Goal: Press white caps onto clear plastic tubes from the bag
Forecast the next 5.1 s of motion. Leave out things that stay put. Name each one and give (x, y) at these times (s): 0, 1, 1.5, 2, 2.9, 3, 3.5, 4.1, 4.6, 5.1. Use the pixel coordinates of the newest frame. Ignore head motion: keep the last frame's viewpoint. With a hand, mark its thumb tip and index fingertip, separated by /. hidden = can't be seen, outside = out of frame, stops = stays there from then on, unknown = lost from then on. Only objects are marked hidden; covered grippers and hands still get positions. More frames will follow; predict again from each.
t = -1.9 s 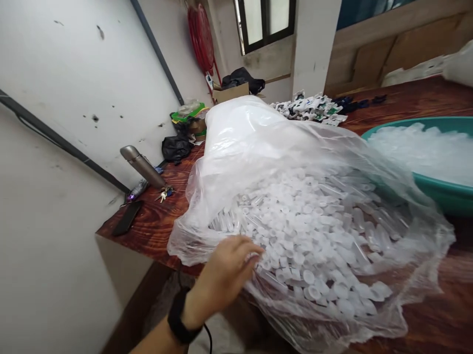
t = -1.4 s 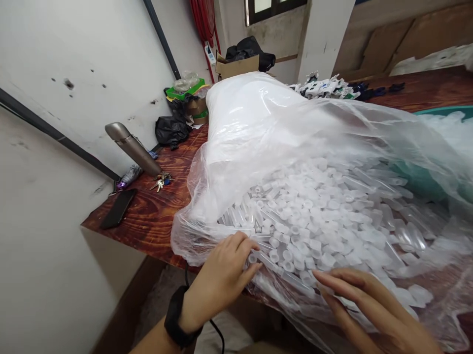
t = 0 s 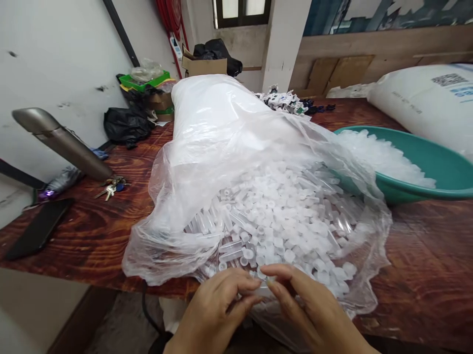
clear plastic tube: (260, 289) (264, 314) (229, 271) (234, 255) (242, 298) (248, 302) (247, 307) (236, 272) (222, 261) (227, 299)
clear plastic tube: hidden hidden hidden hidden (260, 296) (263, 306) (264, 304) (238, 262) (228, 246) (234, 284)
left hand: (256, 298)/(257, 291) (261, 323)/(260, 310) (225, 273)/(231, 266) (228, 261)/(231, 256) (247, 310)/(250, 300) (249, 311)/(250, 302) (252, 316)/(253, 304) (218, 265)/(230, 263) (223, 258)/(226, 251) (245, 295)/(247, 283)
right hand: (275, 285)/(259, 275) (269, 296)/(250, 275) (251, 268)/(243, 248) (262, 252)/(253, 236) (265, 306)/(249, 280) (267, 303)/(247, 278) (262, 306)/(243, 280) (275, 279)/(248, 270) (278, 270)/(244, 262) (268, 290)/(247, 280)

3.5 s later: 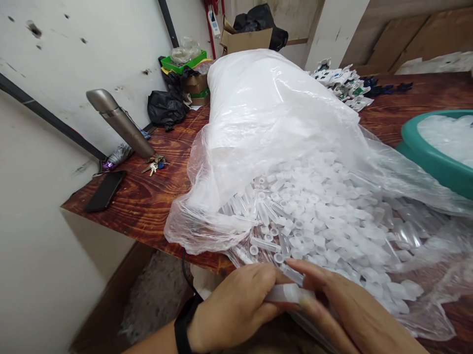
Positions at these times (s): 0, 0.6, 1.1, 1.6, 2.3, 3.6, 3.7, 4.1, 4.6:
clear plastic tube: (282, 293) (268, 258) (258, 244) (263, 280) (278, 307) (266, 235) (266, 233) (244, 219) (229, 242)
clear plastic tube: (305, 295) (271, 249) (264, 231) (271, 269) (284, 287) (273, 229) (273, 227) (243, 203) (243, 238)
clear plastic tube: hidden hidden hidden (292, 272) (298, 277) hidden hidden (255, 208) (254, 246)
clear plastic tube: hidden hidden hidden hidden hidden hidden hidden (267, 214) (271, 240)
white plastic cap: hidden hidden hidden hidden hidden hidden hidden (300, 224) (294, 251)
left hand: (288, 302)/(288, 292) (249, 248)/(263, 248) (259, 242)/(262, 236) (283, 282)/(285, 271) (274, 279)/(289, 270) (259, 216)/(262, 224) (257, 215)/(263, 223) (276, 220)/(269, 216) (275, 236)/(261, 231)
right hand: (306, 298)/(285, 268) (314, 274)/(283, 258) (318, 266)/(280, 251) (313, 283)/(291, 268) (310, 287)/(292, 262) (300, 229)/(274, 220) (297, 229)/(276, 220) (298, 225)/(284, 211) (294, 255)/(287, 242)

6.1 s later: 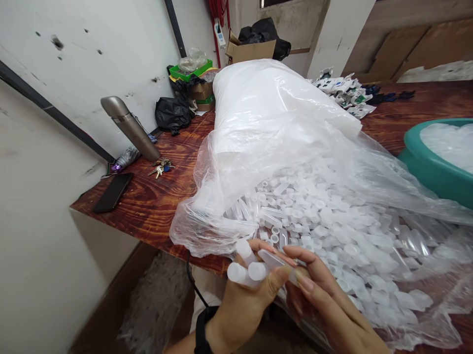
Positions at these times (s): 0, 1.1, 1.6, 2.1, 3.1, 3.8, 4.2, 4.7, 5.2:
clear plastic tube: hidden hidden (280, 228) (287, 260) hidden (266, 259) (285, 273) (284, 281) (287, 286)
clear plastic tube: hidden hidden hidden hidden hidden (276, 237) (280, 240) (281, 250) (283, 254)
white plastic cap: hidden hidden (303, 242) (309, 272) hidden hidden hidden hidden hidden
white plastic cap: hidden hidden hidden hidden hidden hidden (304, 249) (303, 261) (306, 266)
left hand: (288, 267)/(274, 259) (269, 221)/(274, 222) (284, 219)/(276, 213) (283, 251)/(276, 246) (279, 220)/(282, 213) (289, 231)/(281, 235) (278, 232)/(275, 232) (281, 240)/(273, 236) (284, 243)/(270, 242)
right hand: (303, 271)/(280, 250) (293, 238)/(275, 230) (310, 251)/(300, 236) (315, 259)/(297, 249) (291, 236)/(280, 228) (311, 249)/(303, 237) (304, 254)/(298, 243) (304, 269)/(292, 243) (304, 273)/(291, 246)

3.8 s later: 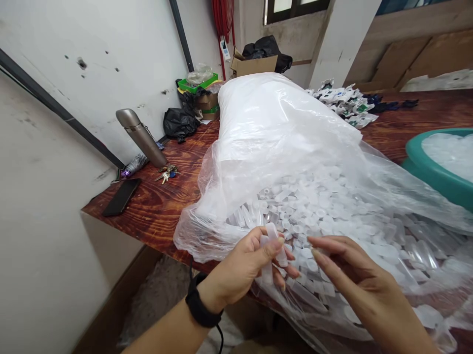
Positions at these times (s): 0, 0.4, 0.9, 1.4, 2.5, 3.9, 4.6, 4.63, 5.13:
clear plastic tube: (267, 265) (286, 279) (285, 287) (287, 292) (295, 290) (261, 239) (263, 269) (263, 271) (262, 283)
clear plastic tube: (276, 244) (280, 247) (282, 256) (283, 260) (285, 265) (275, 236) (274, 266) (275, 267) (275, 278)
clear plastic tube: hidden hidden hidden hidden hidden (290, 235) (292, 268) (292, 271) (295, 280)
white plastic cap: hidden (304, 256) (303, 268) (306, 273) (305, 276) hidden hidden hidden hidden
left hand: (289, 238)/(282, 242) (279, 239)/(276, 239) (281, 247)/(274, 242) (284, 250)/(271, 249) (287, 258)/(274, 253) (287, 244)/(290, 234) (296, 280)/(294, 264) (297, 283)/(295, 266) (300, 296)/(297, 277)
right hand: (312, 257)/(304, 244) (304, 262)/(298, 250) (304, 277)/(292, 250) (305, 280)/(292, 254) (312, 277)/(303, 247) (322, 226)/(310, 211) (324, 280)/(304, 266) (323, 283)/(304, 269) (331, 289)/(316, 268)

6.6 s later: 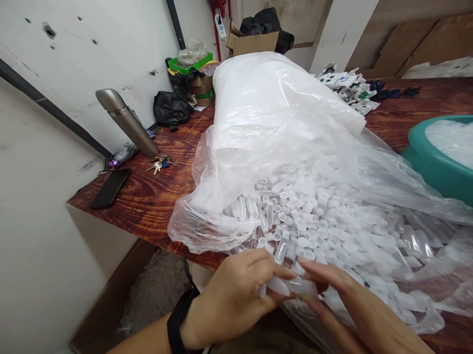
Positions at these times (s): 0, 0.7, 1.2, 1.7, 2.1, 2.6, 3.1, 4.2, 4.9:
clear plastic tube: (262, 290) (264, 295) hidden hidden hidden (279, 310) (241, 307) hidden hidden
clear plastic tube: (277, 286) (283, 293) (268, 265) (257, 244) (292, 292) (296, 313) (261, 312) hidden hidden
clear plastic tube: hidden hidden hidden (283, 242) (299, 272) (293, 280) (275, 297) hidden hidden
left hand: (290, 296)/(296, 284) (278, 279)/(279, 289) (241, 222)/(243, 224) (272, 246)/(276, 236) (278, 269)/(293, 265) (282, 289)/(292, 285) (251, 305)/(259, 292) (278, 214)/(265, 212) (288, 264)/(287, 254)
right hand: (313, 301)/(289, 270) (301, 299)/(279, 277) (337, 238)/(321, 217) (317, 251)/(300, 238) (315, 273)/(300, 246) (311, 288)/(286, 269) (302, 292)/(286, 258) (296, 235)/(275, 223) (306, 267)/(292, 252)

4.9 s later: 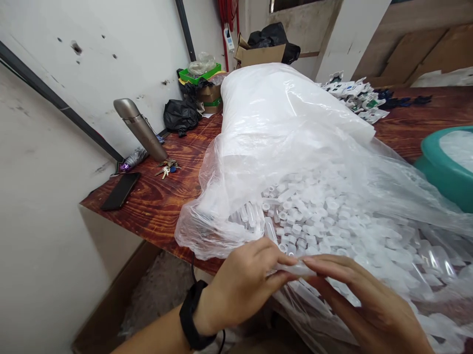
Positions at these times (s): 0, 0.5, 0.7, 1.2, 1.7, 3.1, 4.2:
clear plastic tube: (293, 268) (297, 291) (298, 295) (294, 274) hidden (299, 316) outside
clear plastic tube: hidden hidden hidden hidden hidden (314, 305) outside
left hand: (298, 276)/(297, 265) (303, 304)/(297, 288) (302, 308)/(299, 294) (284, 272)/(289, 269) (271, 231)/(273, 229) (299, 313)/(306, 302) outside
right hand: (316, 279)/(302, 264) (314, 303)/(292, 270) (312, 309)/(290, 274) (318, 293)/(300, 258) (329, 252)/(315, 239) (325, 311)/(300, 280) unknown

